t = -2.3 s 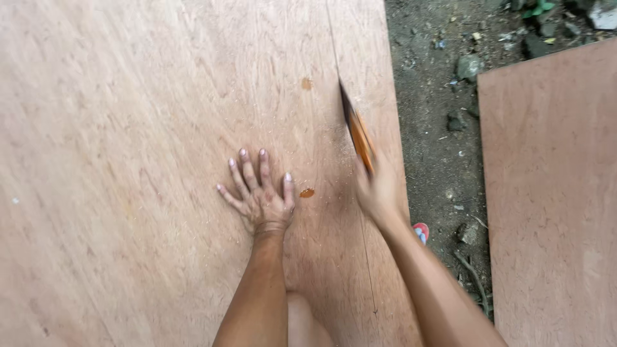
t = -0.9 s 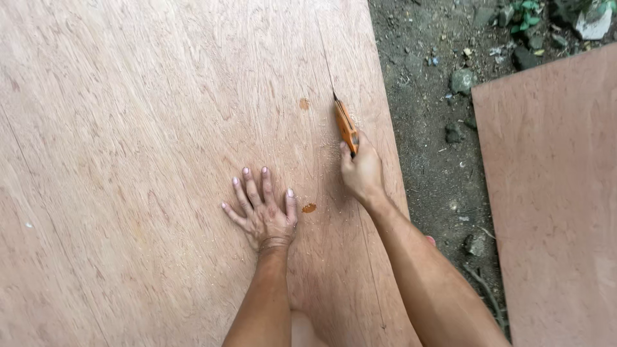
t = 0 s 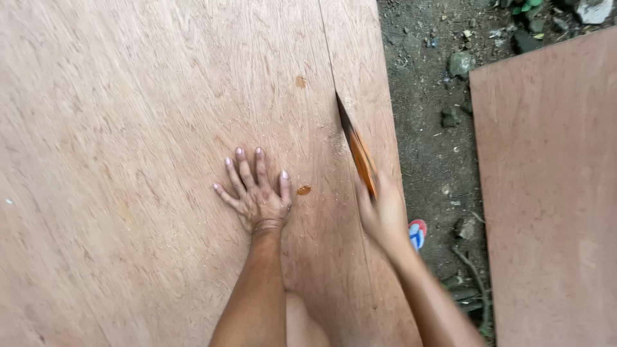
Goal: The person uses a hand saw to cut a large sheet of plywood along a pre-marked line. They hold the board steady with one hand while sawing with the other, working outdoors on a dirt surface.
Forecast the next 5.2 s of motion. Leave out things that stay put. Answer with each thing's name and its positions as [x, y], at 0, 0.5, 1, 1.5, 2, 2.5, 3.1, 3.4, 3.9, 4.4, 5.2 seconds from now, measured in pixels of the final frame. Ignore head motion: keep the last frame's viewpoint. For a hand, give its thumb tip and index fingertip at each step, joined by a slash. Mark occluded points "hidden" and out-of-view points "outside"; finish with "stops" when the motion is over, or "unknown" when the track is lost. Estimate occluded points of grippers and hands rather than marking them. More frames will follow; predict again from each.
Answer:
hand saw with orange and black handle: [357, 149] [343, 104] [349, 130] [358, 134] [356, 135] [373, 179] [358, 156] [359, 172] [375, 192] [389, 235] [343, 122]
right hand: [360, 186]/[368, 174] [341, 125]/[346, 111] [354, 166]/[364, 150] [359, 167]/[368, 151] [360, 174]/[363, 154] [380, 231]/[389, 198] [365, 193]/[370, 167] [365, 217]/[373, 185] [369, 220]/[377, 193] [378, 250]/[387, 214] [350, 163]/[355, 137]

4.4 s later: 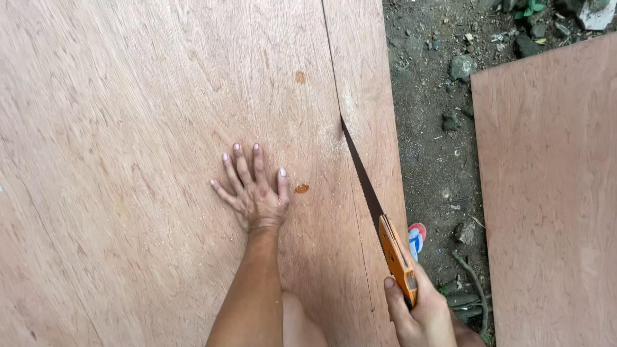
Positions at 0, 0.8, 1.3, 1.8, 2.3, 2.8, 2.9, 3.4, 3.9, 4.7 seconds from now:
hand saw with orange and black handle: [389, 234] [344, 118] [386, 228] [383, 233] [354, 147] [347, 122] [350, 137] [350, 128] [355, 153] [350, 128]
right hand: [377, 249]/[387, 213] [349, 161]/[356, 134] [377, 245]/[390, 211] [379, 254]/[389, 225] [358, 188]/[365, 166] [345, 151]/[350, 135] [355, 181]/[362, 164] [343, 151]/[349, 137] [354, 185]/[363, 160] [344, 151]/[349, 137]

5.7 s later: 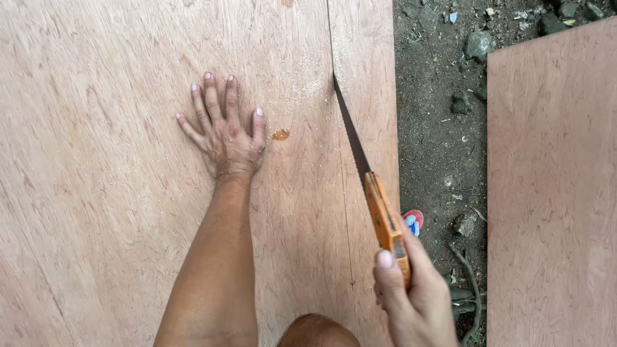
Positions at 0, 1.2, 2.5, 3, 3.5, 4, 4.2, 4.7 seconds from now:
hand saw with orange and black handle: [376, 195] [345, 105] [337, 80] [356, 147] [339, 90] stops
left hand: [260, 111]/[230, 78] [260, 117]/[230, 83] [262, 119]/[232, 85] [263, 119]/[233, 85] [262, 115]/[233, 81] [263, 110]/[233, 76] [261, 106]/[232, 72] [245, 95]/[211, 64]
right hand: [385, 260]/[395, 223] [340, 125]/[348, 104] [331, 101]/[337, 95] [347, 165]/[357, 143] [363, 115]/[380, 95] [351, 157]/[381, 116] [350, 155]/[381, 115] [340, 146]/[376, 106]

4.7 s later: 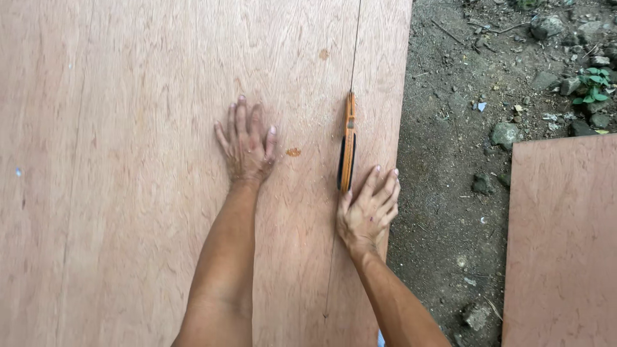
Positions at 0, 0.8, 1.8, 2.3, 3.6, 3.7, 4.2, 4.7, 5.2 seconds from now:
left hand: [276, 125]/[258, 96] [269, 170]/[244, 145] [274, 172]/[251, 146] [273, 172]/[249, 146] [271, 174]/[250, 151] [270, 174]/[249, 150] [267, 173]/[246, 150] [269, 179]/[252, 147] [276, 185]/[263, 152]
right hand: [347, 184]/[384, 156] [347, 193]/[386, 161] [353, 189]/[392, 165] [352, 191]/[390, 165] [349, 197]/[387, 167] [348, 198]/[386, 167] [345, 197]/[385, 167] [340, 203]/[380, 170] [366, 198]/[386, 178]

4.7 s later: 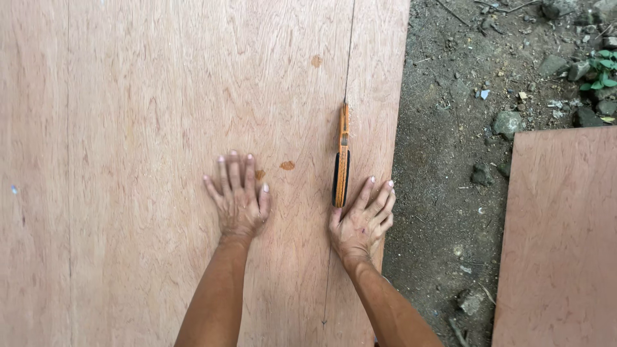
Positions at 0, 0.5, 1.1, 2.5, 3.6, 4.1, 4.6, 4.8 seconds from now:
hand saw with orange and black handle: [344, 145] [344, 145] [347, 133] [348, 232] [350, 191] [354, 266] [348, 186] [351, 258]
left hand: [265, 184]/[247, 153] [273, 189]/[258, 156] [278, 187]/[262, 155] [276, 192]/[259, 159] stops
right hand: [337, 206]/[377, 174] [363, 202]/[383, 181] [340, 152]/[354, 140] [348, 271]/[357, 244] [348, 231]/[365, 213] [343, 285]/[367, 257] [341, 219]/[357, 202] [337, 259]/[359, 236]

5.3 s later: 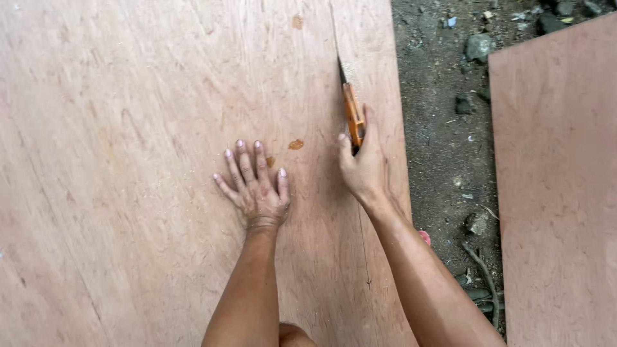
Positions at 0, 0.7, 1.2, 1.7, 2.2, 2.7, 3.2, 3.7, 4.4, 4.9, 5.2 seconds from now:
hand saw with orange and black handle: [351, 104] [352, 106] [354, 107] [353, 108] [354, 111] [396, 212] [376, 180] [354, 116] [360, 140] [372, 194] [382, 205]
right hand: [343, 139]/[370, 109] [347, 143]/[353, 118] [343, 141]/[354, 125] [354, 142]/[364, 117] [350, 126]/[363, 96] [385, 224]/[400, 188] [373, 202]/[380, 179] [358, 156]/[365, 134] [359, 173]/[365, 170] [366, 222]/[380, 194] [387, 267]/[406, 227]

